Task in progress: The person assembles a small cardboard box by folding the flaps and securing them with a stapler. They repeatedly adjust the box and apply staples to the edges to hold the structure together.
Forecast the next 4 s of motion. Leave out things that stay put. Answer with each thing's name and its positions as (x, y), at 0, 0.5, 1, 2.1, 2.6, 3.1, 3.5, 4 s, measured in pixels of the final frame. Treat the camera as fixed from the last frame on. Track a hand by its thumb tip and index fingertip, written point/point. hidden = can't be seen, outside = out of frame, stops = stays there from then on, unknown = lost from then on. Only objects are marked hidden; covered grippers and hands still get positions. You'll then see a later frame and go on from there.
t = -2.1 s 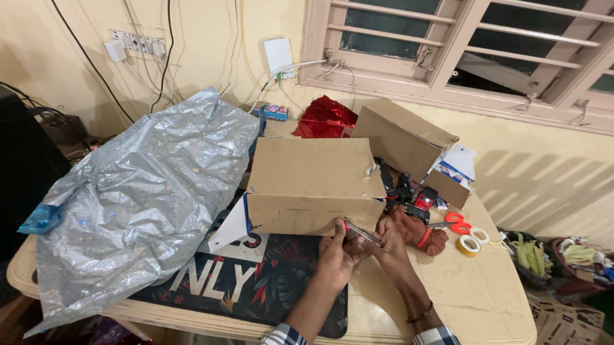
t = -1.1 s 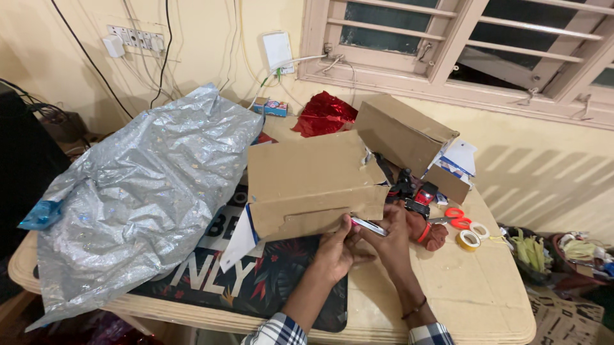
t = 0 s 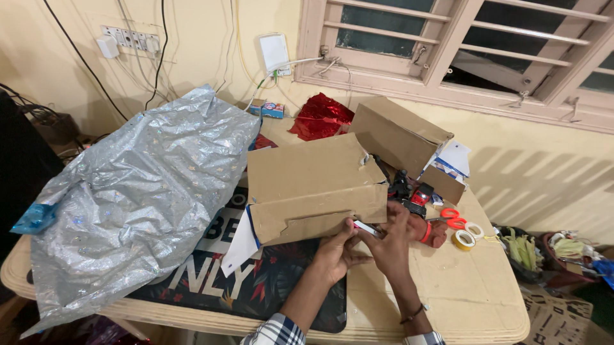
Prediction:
pink and silver stapler: (366, 228) (364, 228) (359, 228) (360, 232) (374, 237) (395, 230) (381, 246) (379, 238)
left hand: (348, 222)/(355, 221) (348, 222)/(350, 223) (344, 221)/(343, 220) (345, 224)/(350, 223) (341, 222)/(349, 218) (347, 224)/(356, 222) (345, 249)/(354, 255) (327, 249)/(331, 237)
right hand: (357, 230)/(384, 205) (354, 228)/(376, 207) (349, 229)/(374, 211) (367, 241)/(371, 230) (377, 246)/(382, 235) (389, 241)/(393, 224) (374, 253)/(380, 233) (375, 248)/(376, 231)

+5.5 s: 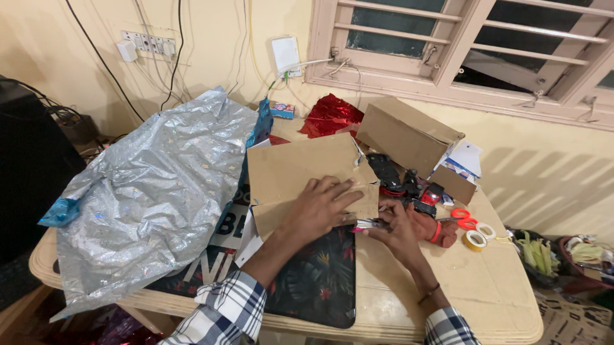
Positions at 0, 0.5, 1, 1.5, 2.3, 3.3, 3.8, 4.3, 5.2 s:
pink and silver stapler: (369, 225) (360, 225) (361, 225) (361, 226) (362, 226) (363, 229) (365, 230) (392, 218) (401, 229)
left hand: (347, 221)/(360, 194) (343, 217)/(356, 190) (343, 218)/(354, 190) (343, 221)/(352, 194) (344, 217)/(351, 193) (353, 229)/(354, 197) (348, 238)/(349, 191) (334, 229)/(344, 198) (313, 211)/(309, 186)
right hand: (366, 232)/(377, 206) (356, 229)/(374, 206) (357, 228)/(361, 207) (356, 231)/(360, 208) (359, 232)/(363, 209) (358, 230)/(374, 218) (364, 235)/(376, 211) (386, 226)/(399, 202) (383, 231)/(393, 211)

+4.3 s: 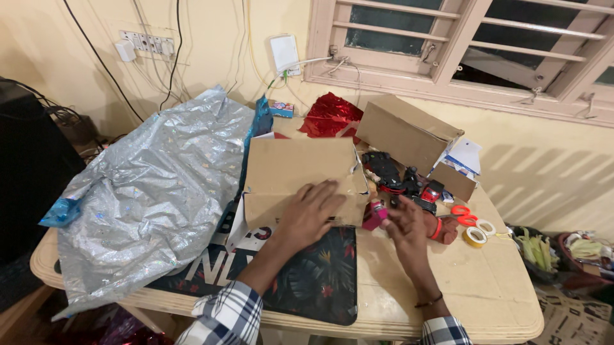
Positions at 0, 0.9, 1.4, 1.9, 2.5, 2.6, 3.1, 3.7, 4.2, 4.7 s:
pink and silver stapler: (390, 215) (400, 225) (379, 217) (386, 225) (329, 219) (330, 219) (330, 220) (327, 223) (319, 228) (312, 228)
left hand: (333, 226)/(343, 195) (312, 209)/(308, 184) (313, 208)/(309, 189) (300, 217)/(304, 185) (254, 241)/(255, 233) (251, 239)/(256, 230) (276, 238)/(272, 214) (276, 217)/(277, 192) (285, 212)/(284, 183) (283, 211)/(283, 192)
right hand: (385, 222)/(398, 198) (382, 227)/(392, 208) (371, 219)/(383, 211) (372, 224)/(391, 214) (321, 227)/(323, 203) (322, 227)/(325, 202) (323, 229)/(325, 204) (322, 231)/(323, 205) (314, 235)/(318, 215) (316, 223)/(309, 222)

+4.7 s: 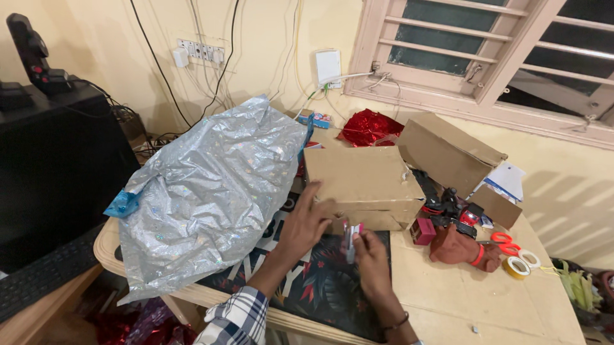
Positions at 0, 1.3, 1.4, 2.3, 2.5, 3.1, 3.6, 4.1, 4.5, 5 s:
pink and silver stapler: (352, 241) (317, 251) (318, 252) (343, 240) (337, 228) (334, 217) (333, 213) (333, 213) (331, 211) (333, 205)
left hand: (328, 221)/(331, 202) (321, 223)/(329, 209) (322, 224)/(329, 209) (324, 213)/(328, 192) (324, 214)/(329, 191) (328, 223)/(332, 191) (329, 220)/(333, 188) (332, 220)/(334, 192) (335, 213)/(332, 193) (333, 209)/(333, 193)
right hand: (357, 236)/(349, 234) (323, 242)/(324, 233) (326, 242)/(327, 235) (352, 238)/(358, 233) (338, 228)/(345, 223) (336, 218)/(352, 216) (347, 220)/(378, 182) (345, 216)/(352, 185) (343, 214)/(351, 188) (340, 207)/(353, 184)

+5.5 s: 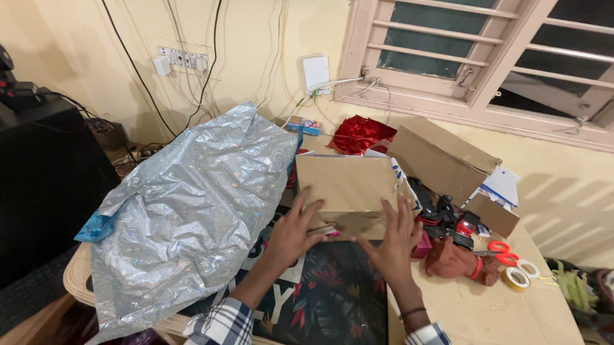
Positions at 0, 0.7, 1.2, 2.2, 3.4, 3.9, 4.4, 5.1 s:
brown cardboard box with stapled flaps: (349, 196) (355, 198) (354, 201) (355, 200) (357, 206) (358, 210) (364, 211) (378, 189)
pink and silver stapler: (324, 232) (325, 250) (337, 269) (389, 278) (385, 274) (382, 265) (374, 278) (389, 257)
left hand: (325, 241)/(322, 204) (317, 239)/(314, 204) (330, 229)/(329, 198) (325, 231)/(317, 208) (328, 237)/(312, 205) (323, 248)/(299, 204) (341, 239)/(321, 196) (334, 188)/(310, 161)
right hand: (354, 239)/(384, 200) (330, 260)/(332, 245) (354, 281)/(353, 267) (336, 231)/(342, 228) (405, 285)/(409, 273) (404, 268)/(412, 255) (394, 262)/(384, 255) (412, 244)/(404, 238)

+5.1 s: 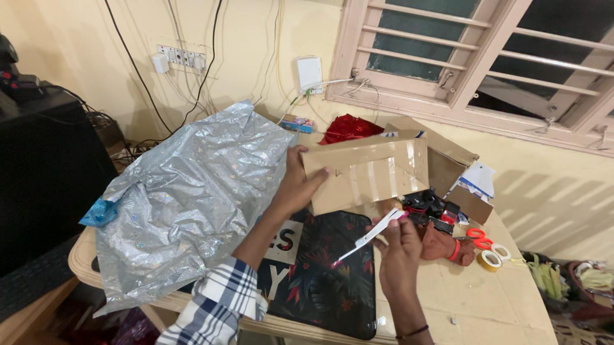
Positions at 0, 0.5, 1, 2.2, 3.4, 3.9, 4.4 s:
brown cardboard box with stapled flaps: (365, 172) (361, 161) (354, 142) (348, 177) stops
pink and silver stapler: (374, 233) (366, 188) (358, 157) (354, 175) (336, 179) (332, 181) (331, 181)
left hand: (325, 172)/(304, 148) (327, 144)/(297, 124) (319, 124)/(299, 101) (326, 203)/(326, 184) (326, 200)/(321, 168) (326, 197)/(328, 166) (328, 195)/(328, 168)
right hand: (394, 221)/(388, 216) (382, 173)/(378, 163) (346, 164)/(367, 125) (353, 177)/(383, 147) (340, 199)/(334, 172) (338, 195)/(333, 171) (339, 192)/(331, 171)

